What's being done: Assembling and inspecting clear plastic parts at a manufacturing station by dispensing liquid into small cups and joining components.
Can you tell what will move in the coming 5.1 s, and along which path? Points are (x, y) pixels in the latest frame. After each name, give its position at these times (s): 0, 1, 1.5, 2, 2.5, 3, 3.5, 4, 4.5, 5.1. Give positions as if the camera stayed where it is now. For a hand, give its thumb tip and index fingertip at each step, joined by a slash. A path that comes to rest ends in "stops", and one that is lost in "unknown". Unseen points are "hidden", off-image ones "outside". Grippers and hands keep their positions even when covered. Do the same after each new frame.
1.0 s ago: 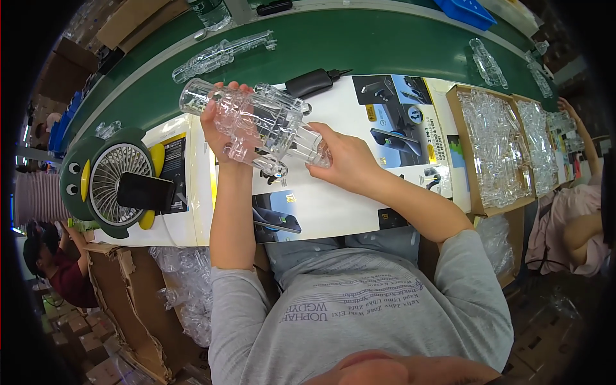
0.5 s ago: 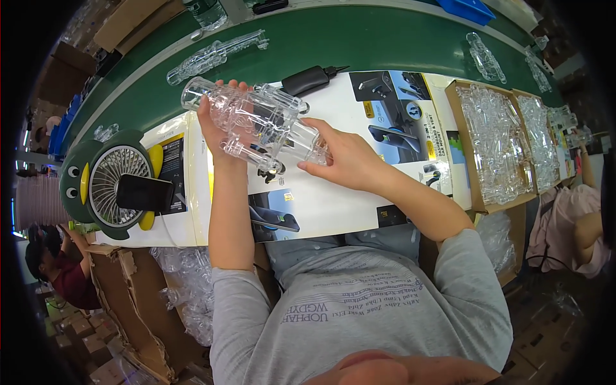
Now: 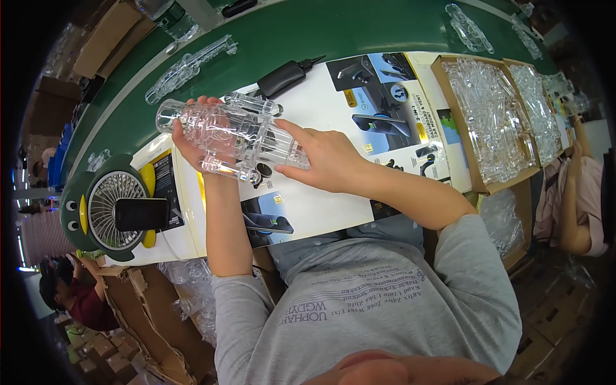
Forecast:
large clear plastic assembly with side tubes: (234, 137) (248, 100) (324, 13) (348, 12) (313, 16) stops
black squeeze bottle with nozzle: (283, 78) (283, 78) (283, 78) (283, 78) (283, 78) (279, 83) (274, 83) (274, 73) (277, 58) (370, 31)
clear plastic cup-shaped part: hidden hidden hidden hidden hidden hidden hidden hidden (193, 297) (228, 180)
left hand: (176, 120)/(193, 100) (181, 111)/(199, 88) (189, 107)/(203, 92) (195, 106)/(209, 92) (191, 109)/(202, 96) (232, 307)/(238, 305) (202, 279)/(202, 275) (218, 287)/(213, 275) (184, 295)/(179, 286) (213, 177)/(222, 158)
right hand: (285, 167)/(284, 121) (310, 124)/(305, 88) (358, 39)/(370, 19) (395, 22)/(390, 7) (330, 62)/(302, 49) (299, 84)/(264, 75) (300, 81)/(264, 72) (286, 77)/(256, 67) (257, 9)/(244, 13) outside

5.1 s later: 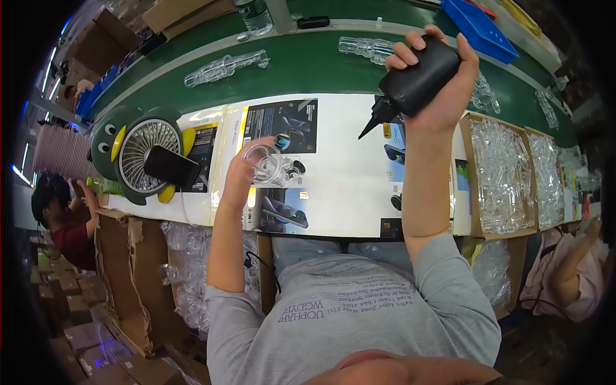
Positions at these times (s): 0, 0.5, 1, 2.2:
black squeeze bottle with nozzle: (418, 79) (421, 81) (394, 87) (397, 90)
clear plastic cup-shaped part: (267, 165) (339, 116) (330, 124) (331, 128)
left hand: (255, 157)/(267, 145) (348, 144)/(340, 105) (346, 138)/(332, 100) (344, 143)/(327, 104)
right hand: (462, 42)/(429, 32) (457, 44)/(440, 40) (424, 49)/(410, 47) (424, 38)/(416, 46)

